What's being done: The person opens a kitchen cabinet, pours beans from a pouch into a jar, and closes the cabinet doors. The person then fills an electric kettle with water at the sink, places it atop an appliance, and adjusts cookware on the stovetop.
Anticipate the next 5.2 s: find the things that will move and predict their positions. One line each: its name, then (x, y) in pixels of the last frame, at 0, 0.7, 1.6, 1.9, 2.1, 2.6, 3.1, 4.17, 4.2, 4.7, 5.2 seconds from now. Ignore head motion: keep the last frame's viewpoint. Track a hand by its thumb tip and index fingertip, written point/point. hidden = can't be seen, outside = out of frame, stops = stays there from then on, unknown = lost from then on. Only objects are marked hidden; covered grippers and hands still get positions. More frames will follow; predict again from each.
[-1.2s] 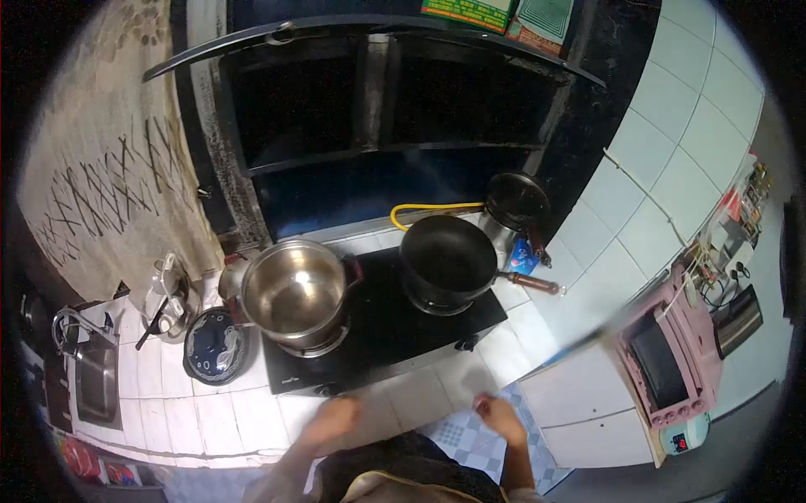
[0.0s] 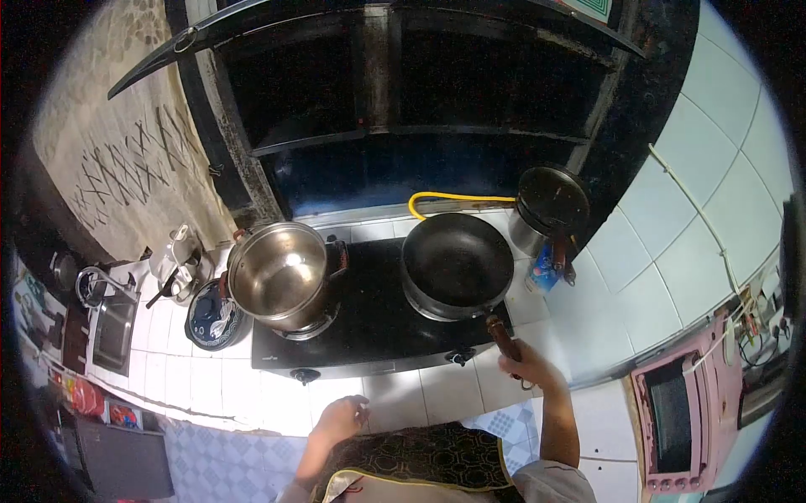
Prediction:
black wok with wooden handle: (457, 260) (469, 230) (490, 202) (469, 233) (461, 244) (457, 252) (451, 257) (419, 284) (419, 284) (419, 284) hidden
left hand: (367, 411)/(365, 404) (360, 396)/(358, 393) (363, 400)/(360, 402) (362, 400)/(359, 392) (363, 400)/(361, 393) (359, 400)/(357, 402) (362, 410)/(359, 402) outside/(221, 498) outside/(218, 501) outside (121, 486)/(122, 483)
right hand: (501, 362)/(504, 358) (519, 319)/(503, 310) (537, 328)/(522, 310) (509, 341)/(497, 326) (502, 343)/(489, 330) (486, 348)/(480, 336) (479, 358)/(470, 343) (243, 455)/(243, 460) (239, 457)/(239, 462) (185, 452)/(187, 455) (125, 433)/(126, 433)

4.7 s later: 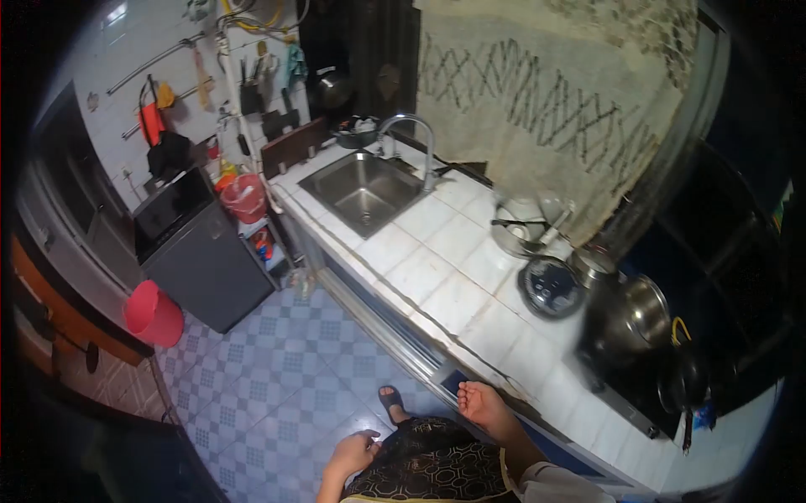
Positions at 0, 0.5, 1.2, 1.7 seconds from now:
left hand: (380, 444)/(377, 438) (262, 336)/(262, 331) (143, 292)/(144, 293) (124, 242)/(124, 239)
right hand: (467, 384)/(463, 386) (330, 289)/(331, 290) (201, 258)/(200, 259) (163, 178)/(164, 177)

